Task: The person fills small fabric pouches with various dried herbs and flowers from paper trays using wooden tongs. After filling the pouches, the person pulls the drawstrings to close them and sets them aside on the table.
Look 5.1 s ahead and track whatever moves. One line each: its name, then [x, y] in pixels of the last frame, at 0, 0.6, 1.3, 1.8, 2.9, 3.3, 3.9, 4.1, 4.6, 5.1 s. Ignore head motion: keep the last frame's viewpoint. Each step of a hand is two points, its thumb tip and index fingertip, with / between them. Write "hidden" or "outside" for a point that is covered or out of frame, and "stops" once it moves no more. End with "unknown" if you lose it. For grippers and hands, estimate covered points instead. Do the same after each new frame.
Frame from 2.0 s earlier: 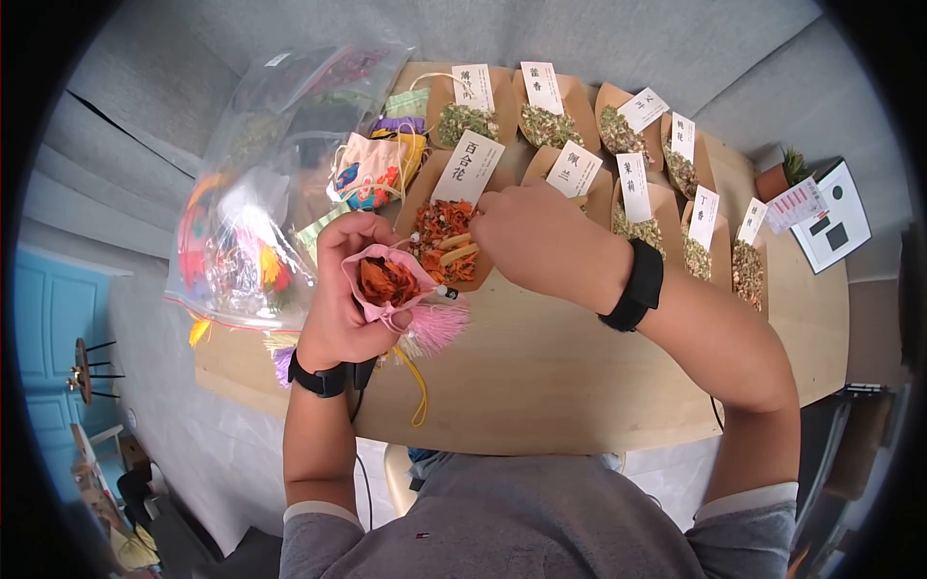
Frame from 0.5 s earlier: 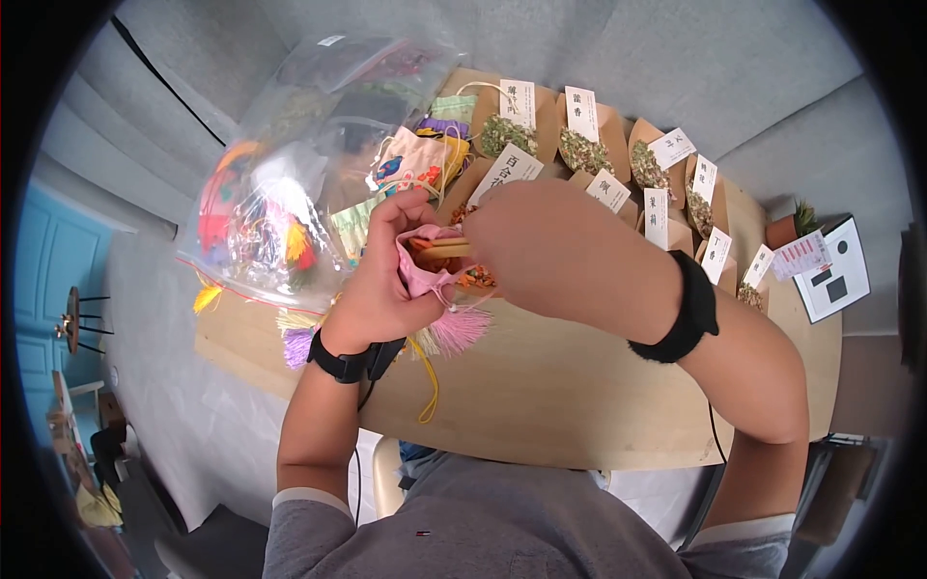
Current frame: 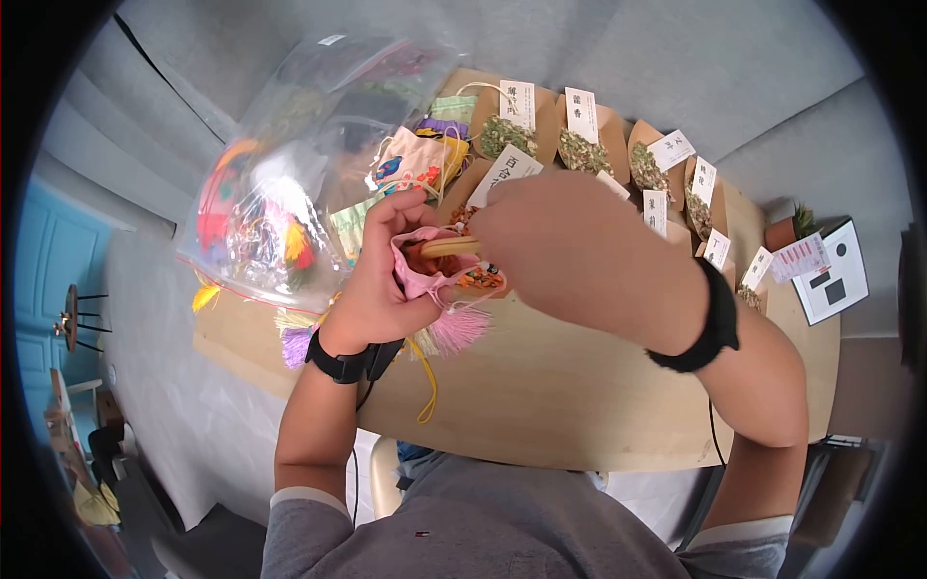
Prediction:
wooden tongs: [455, 248] [523, 243] [513, 229] [506, 233] [511, 266] [510, 258] [497, 226] [455, 255] [468, 252] [547, 232]
right hand: [498, 253]/[507, 245] [562, 252]/[564, 254] [546, 242]/[548, 237] [541, 244]/[542, 243] [549, 274]/[554, 275] [553, 263]/[553, 267] [540, 229]/[543, 219] [487, 258]/[496, 251] [509, 260]/[518, 248] [588, 240]/[585, 226]

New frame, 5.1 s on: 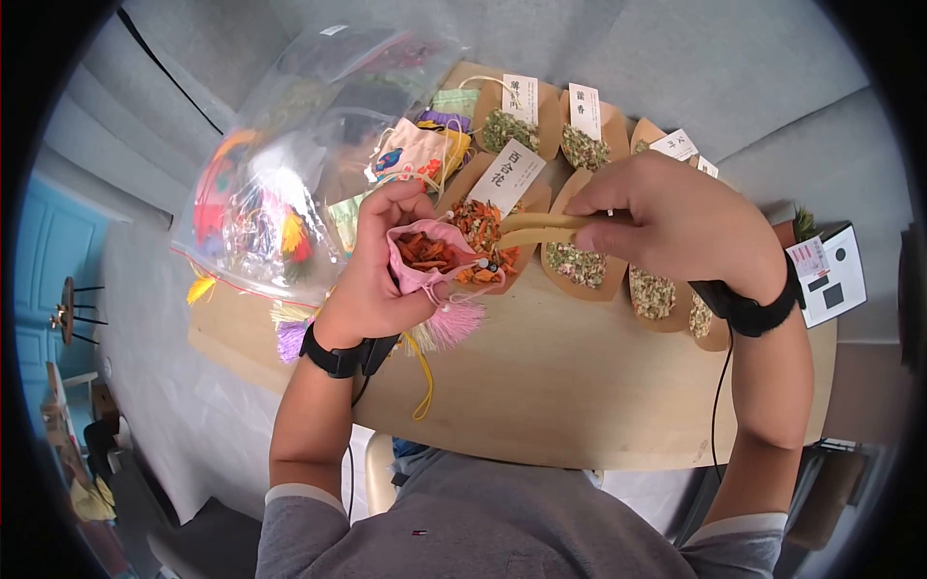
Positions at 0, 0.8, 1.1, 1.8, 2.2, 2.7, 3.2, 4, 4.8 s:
pink drawstring pouch: [429, 255] [426, 252] [427, 255] [428, 253] [421, 255] [423, 267] [520, 357] [619, 417] [587, 401]
wooden tongs: [550, 227] [534, 227] [512, 264] [530, 216] [469, 243] [505, 236] [728, 315] [683, 380] [682, 375]
left hand: [443, 285]/[416, 181] [444, 284]/[417, 182] [441, 285]/[414, 181] [443, 285]/[422, 181] [439, 282]/[417, 180] [442, 290]/[412, 175] [530, 356]/[482, 218] [581, 420]/[594, 356] [560, 418]/[568, 373]
right hand: [592, 237]/[589, 222] [570, 229]/[570, 224] [546, 270]/[549, 259] [568, 222]/[569, 221] [514, 242]/[516, 228] [561, 252]/[566, 235] [656, 391]/[674, 361] [628, 415]/[632, 410] [648, 404]/[641, 399]

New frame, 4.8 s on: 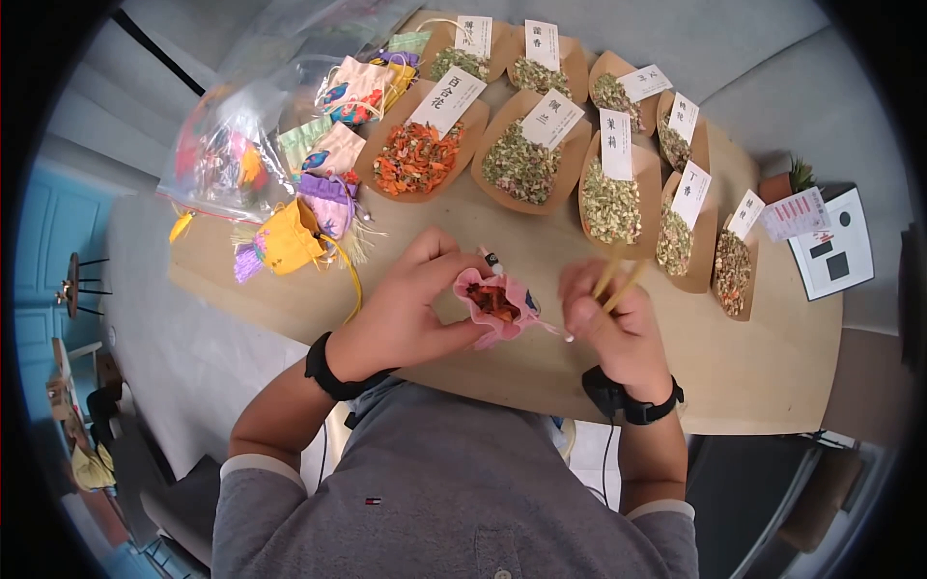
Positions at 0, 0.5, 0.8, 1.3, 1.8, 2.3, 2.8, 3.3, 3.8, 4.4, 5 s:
pink drawstring pouch: [495, 305] [484, 295] [482, 298] [494, 301] [497, 300] [499, 323] [439, 310] [399, 249] stops
wooden tongs: [617, 282] [577, 349] [549, 336] [687, 304] [570, 300] [629, 303] [542, 282] [571, 280] [566, 291] [441, 330] [571, 326]
yellow drawstring pouch: [288, 239] [288, 239] [288, 239] [288, 239] [288, 239] [288, 239] [288, 239] [288, 239] [296, 242] [320, 337] [457, 269]
left hand: [476, 332]/[480, 275] [478, 324]/[497, 261] [481, 324]/[501, 275] [476, 318]/[492, 274] [477, 329]/[482, 267] [425, 297]/[399, 304] [450, 352]/[448, 283] [391, 245]/[383, 210] [287, 263]/[285, 209] [306, 350]/[290, 319] [440, 284]/[434, 244]
right hand: [571, 314]/[565, 310] [517, 355]/[529, 315] [518, 344]/[508, 314] [632, 316]/[644, 303] [523, 328]/[536, 314] [576, 322]/[594, 342] [516, 302]/[529, 326] [533, 286]/[522, 288] [537, 299]/[523, 299] [401, 375]/[391, 310] [514, 363]/[517, 329]

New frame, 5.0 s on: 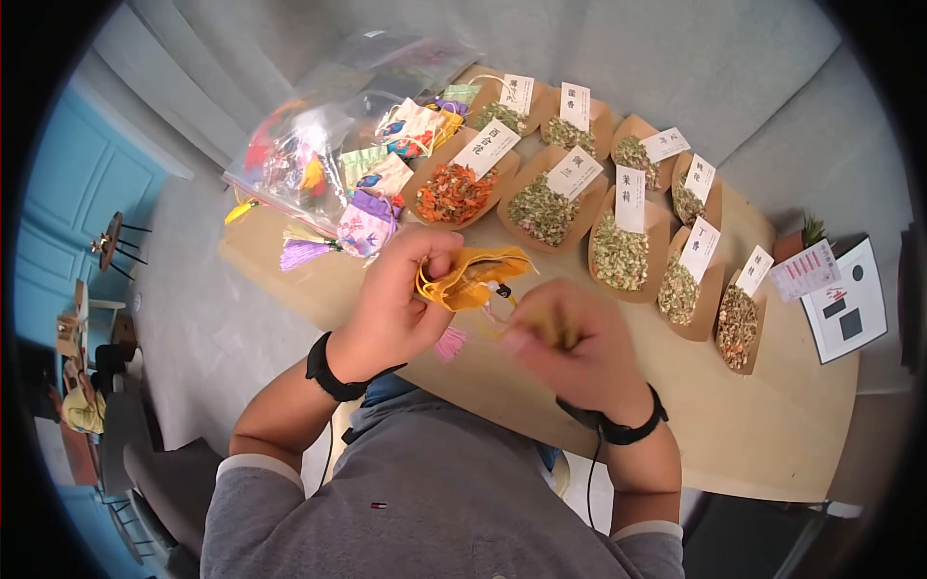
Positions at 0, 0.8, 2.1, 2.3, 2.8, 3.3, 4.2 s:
wooden tongs: [552, 327] [577, 312] [589, 211] [579, 217] [565, 218] [586, 189] [585, 204]
yellow drawstring pouch: [469, 278] [471, 299] [514, 158] [513, 166] [514, 179] stops
left hand: [453, 287]/[450, 246] [469, 352]/[456, 305] [495, 224]/[500, 172] [489, 230]/[503, 178] [492, 242]/[511, 183] [496, 240]/[509, 177] [494, 241]/[508, 173]
right hand: [501, 354]/[505, 321] [529, 310]/[525, 318] [616, 230]/[616, 221] [607, 234]/[603, 222] [593, 237]/[589, 232] [618, 210]/[608, 186] [618, 225]/[615, 217]

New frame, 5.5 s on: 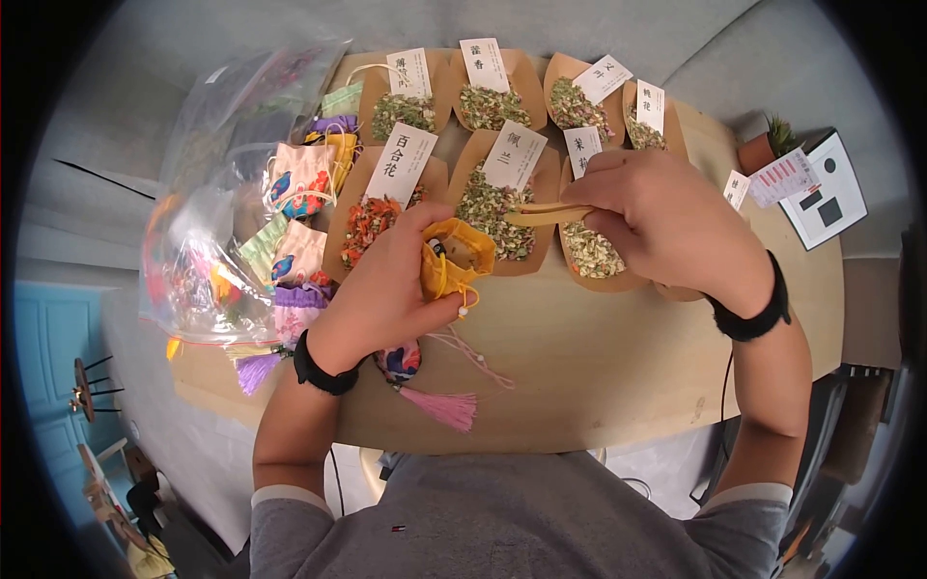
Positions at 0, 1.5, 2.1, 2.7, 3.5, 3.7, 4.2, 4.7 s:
wooden tongs: [553, 214] [538, 215] [518, 222] [522, 233] [536, 211] [501, 233] [524, 230] [537, 220]
right hand: [602, 221]/[583, 202] [587, 217]/[569, 204] [574, 213]/[569, 198] [575, 238]/[569, 237] [591, 213]/[578, 195] [566, 233]/[552, 215] [573, 245]/[566, 240] [595, 229]/[581, 221]

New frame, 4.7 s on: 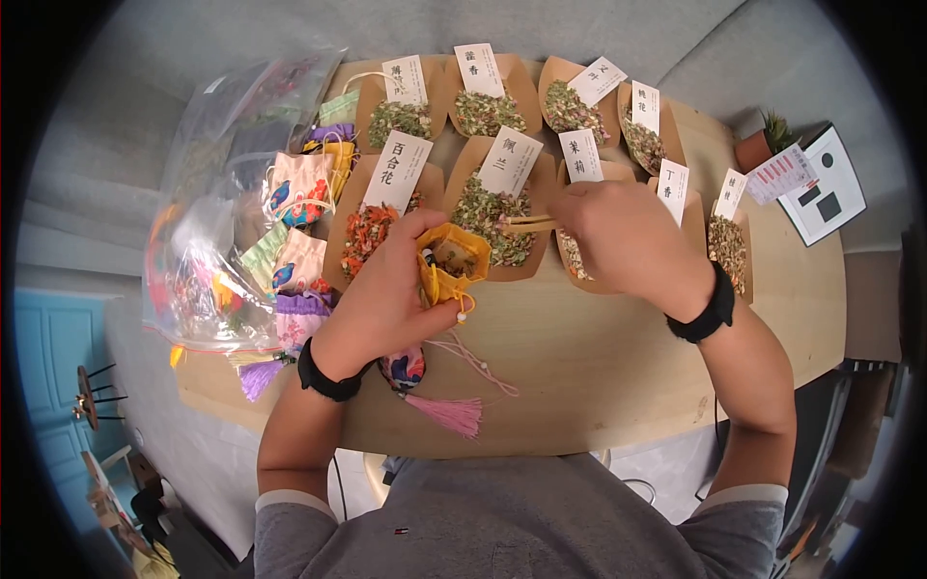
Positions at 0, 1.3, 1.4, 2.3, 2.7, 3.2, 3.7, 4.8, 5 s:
wooden tongs: [533, 224] [517, 215] [511, 224] [540, 207] [546, 209] [518, 247] [531, 224] [536, 230] [522, 242]
right hand: [591, 232]/[577, 224] [563, 214]/[558, 213] [559, 221]/[553, 219] [595, 208]/[573, 188] [593, 210]/[587, 200] [565, 245]/[560, 244] [581, 224]/[566, 214] [582, 241]/[579, 236] [572, 248]/[569, 242]

